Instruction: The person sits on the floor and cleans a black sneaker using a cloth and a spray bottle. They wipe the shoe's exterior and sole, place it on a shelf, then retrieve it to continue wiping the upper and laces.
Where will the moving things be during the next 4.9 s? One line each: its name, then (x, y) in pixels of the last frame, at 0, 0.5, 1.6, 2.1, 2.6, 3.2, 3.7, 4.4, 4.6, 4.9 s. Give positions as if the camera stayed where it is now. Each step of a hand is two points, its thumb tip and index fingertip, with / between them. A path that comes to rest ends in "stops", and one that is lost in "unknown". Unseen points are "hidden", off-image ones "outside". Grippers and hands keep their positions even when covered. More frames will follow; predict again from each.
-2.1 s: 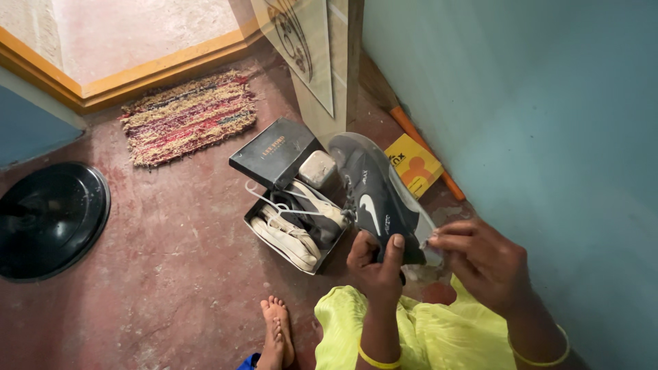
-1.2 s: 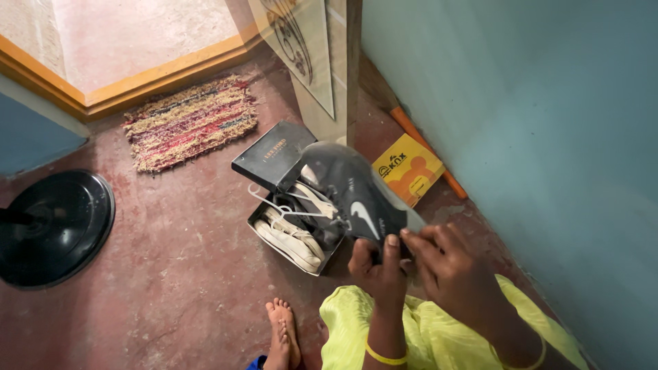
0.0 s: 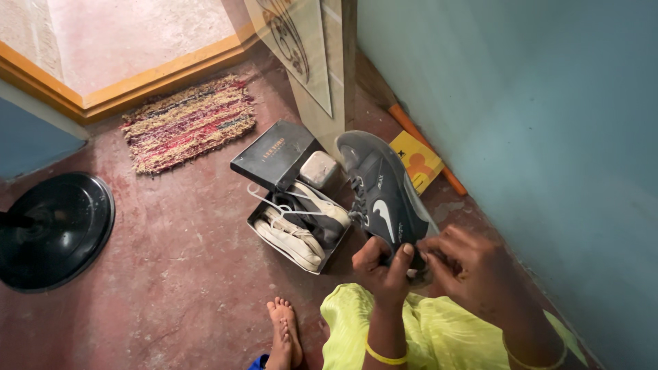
black sneaker with white swoosh: (386, 200) (413, 202) (425, 194) (426, 195) (427, 198) (425, 199) (432, 198) (420, 195) stops
purple and grey cloth: (426, 275) (442, 282) (450, 274) (447, 267) (468, 236) (485, 221) (446, 237) (437, 225) (432, 223) (430, 223)
left hand: (405, 245)/(387, 263) (430, 262)/(404, 268) (434, 263)/(419, 257) (431, 260)/(414, 257) (437, 258)/(420, 256) (435, 254)/(415, 255) (437, 260)/(426, 256) (430, 263)/(422, 256) stops
right hand: (430, 258)/(425, 245) (440, 220)/(440, 209) (442, 227)/(430, 215) (445, 239)/(431, 229) (501, 198)/(495, 182) (529, 200)/(535, 172) (450, 222)/(440, 199) (445, 231)/(443, 217) (441, 233)/(453, 210) (441, 237)/(456, 208)

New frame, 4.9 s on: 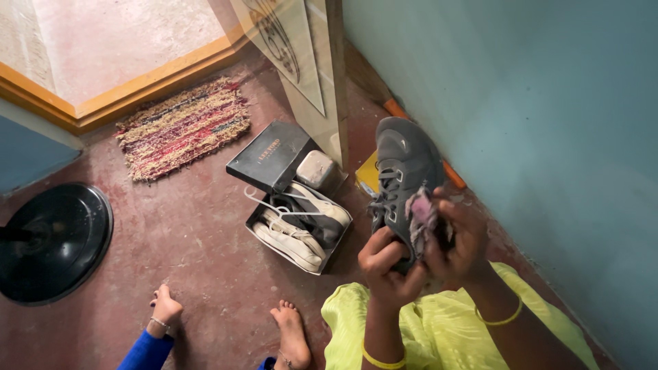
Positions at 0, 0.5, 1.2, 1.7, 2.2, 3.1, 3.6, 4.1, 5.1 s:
black sneaker with white swoosh: (408, 190) (406, 190) (404, 190) (408, 190) (403, 190) (401, 191) (411, 187) (419, 183) (431, 184)
purple and grey cloth: (422, 219) (415, 219) (415, 217) (417, 224) (417, 245) (412, 236) (414, 217) (411, 217) (428, 222)
left hand: (420, 260)/(410, 251) (420, 259)/(410, 252) (417, 255)/(408, 250) (418, 258)/(407, 252) (413, 258)/(401, 253) (418, 253)/(404, 248) (433, 256)/(426, 251) (440, 255)/(434, 244) (448, 261)/(436, 257)
right hand: (433, 232)/(446, 202) (436, 229)/(451, 207) (433, 225)/(426, 204) (430, 233)/(430, 216) (433, 250)/(428, 247) (435, 237)/(425, 221) (438, 226)/(428, 213) (435, 233)/(425, 213) (426, 232)/(431, 209)

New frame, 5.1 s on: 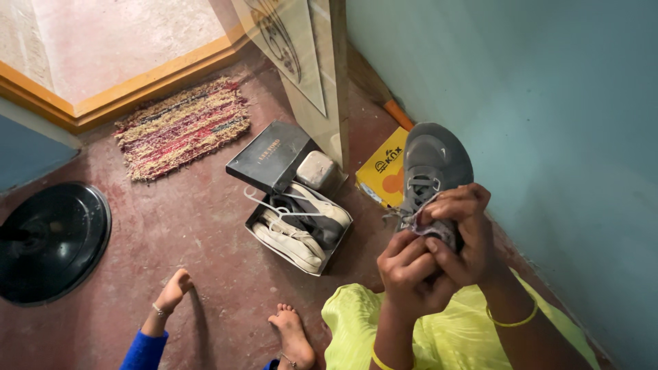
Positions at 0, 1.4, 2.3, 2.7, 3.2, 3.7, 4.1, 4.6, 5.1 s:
black sneaker with white swoosh: (435, 188) (465, 189) (448, 183) (440, 182) (437, 183) (435, 182) (431, 179) (428, 183) (426, 180)
purple and grey cloth: (432, 226) (446, 229) (467, 211) (425, 216) (428, 221) (427, 208) (431, 213) (427, 217) (421, 220)
left hand: (452, 266)/(440, 262) (436, 268)/(441, 249) (433, 237)/(425, 228) (422, 240)/(414, 229) (421, 239)/(409, 226) (418, 237)/(412, 220) stops
right hand: (430, 236)/(435, 213) (431, 244)/(449, 246) (484, 199)/(495, 195) (436, 236)/(432, 212) (429, 239)/(431, 217) (436, 233)/(467, 180) (436, 228)/(470, 176) (428, 233)/(442, 192) (429, 238)/(436, 211)

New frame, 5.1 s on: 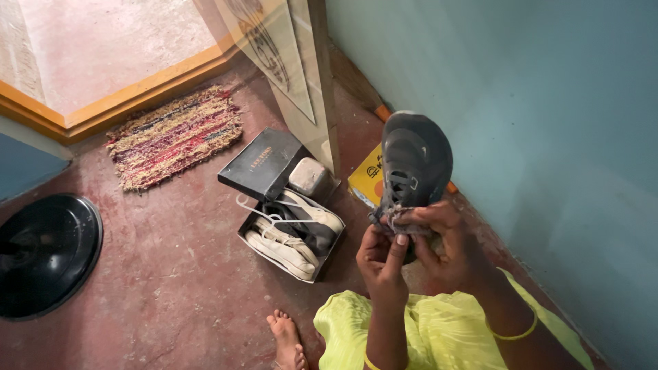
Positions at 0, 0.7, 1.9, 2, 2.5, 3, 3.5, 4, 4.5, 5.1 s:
black sneaker with white swoosh: (412, 182) (403, 183) (404, 185) (400, 185) (398, 185) (391, 185) (397, 186) (388, 186) (393, 185) (404, 187)
purple and grey cloth: (408, 221) (417, 219) (402, 218) (401, 218) (405, 223) (397, 219) (398, 220) (395, 220) (406, 209) (401, 201)
left hand: (402, 236)/(397, 223) (404, 235)/(394, 225) (394, 242)/(380, 236) (393, 241)/(380, 236) (388, 243)/(374, 234) (387, 242)/(375, 234) (392, 242)/(378, 237) (384, 241)/(370, 238) (390, 244)/(376, 238) (391, 245)/(379, 245)
right hand: (416, 238)/(421, 212) (416, 235)/(421, 213) (411, 241)/(420, 199) (410, 239)/(419, 205) (409, 237)/(425, 211) (404, 238)/(418, 206) (407, 242)/(413, 211) (402, 242)/(416, 218) (418, 229)/(444, 193) (418, 223)/(414, 199)

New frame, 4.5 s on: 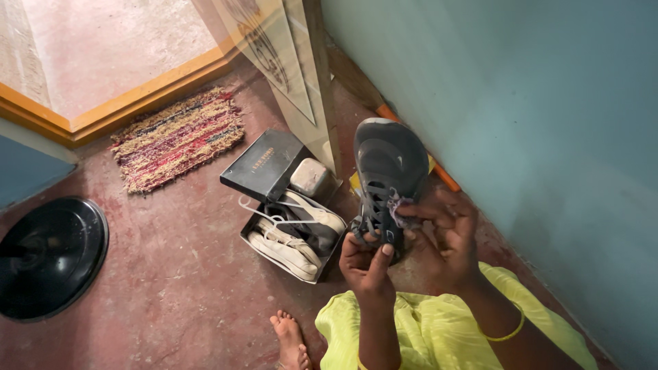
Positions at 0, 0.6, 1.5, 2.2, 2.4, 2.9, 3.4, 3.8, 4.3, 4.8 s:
black sneaker with white swoosh: (389, 187) (400, 189) (404, 194) (428, 197) (437, 200) (448, 199) (447, 212) (454, 206) (431, 202) (415, 195)
purple and grey cloth: (402, 212) (397, 204) (411, 206) (445, 190) (444, 201) (451, 203) (451, 269) (465, 202) (424, 216) (403, 222)
left hand: (387, 247)/(373, 241) (388, 248)/(375, 248) (393, 249)/(381, 248) (413, 254)/(399, 251) (417, 254)/(405, 250) (427, 256)/(411, 255) (422, 261)/(406, 261) (428, 254)/(414, 257) (404, 249)/(393, 250) (393, 250)/(379, 252)
right hand: (414, 232)/(440, 195) (414, 225)/(410, 201) (418, 220)/(420, 213) (446, 208)/(460, 200) (445, 215)/(460, 210) (461, 212)/(465, 210) (446, 203)/(434, 193) (467, 217)/(465, 208) (428, 238)/(422, 234) (414, 244)/(403, 236)

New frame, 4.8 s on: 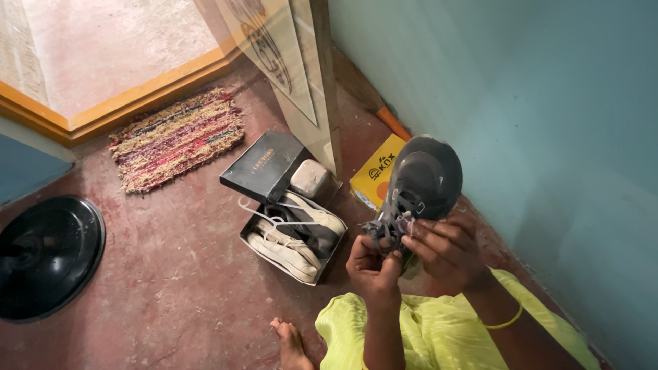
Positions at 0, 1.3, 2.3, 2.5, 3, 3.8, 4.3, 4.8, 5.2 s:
black sneaker with white swoosh: (418, 197) (434, 214) (431, 217) (433, 214) (433, 214) (402, 210) (391, 211) (395, 219) (391, 214)
purple and grey cloth: (406, 224) (508, 205) (452, 234) (454, 227) (444, 223) (413, 203) (385, 238) (397, 218) (402, 219)
left hand: (395, 253)/(382, 254) (398, 258)/(384, 259) (410, 272)/(407, 268) (407, 258)/(401, 252) (404, 234)/(408, 226) (396, 254)/(397, 252) (392, 254)/(394, 232) (396, 243)/(389, 234) (377, 242)/(370, 234)
right hand: (418, 246)/(406, 238) (543, 188)/(551, 189) (466, 204)/(487, 164) (468, 194)/(495, 171) (456, 201)/(477, 187) (424, 212)/(421, 198) (404, 247)/(398, 231) (413, 226)/(409, 212) (414, 232)/(407, 210)

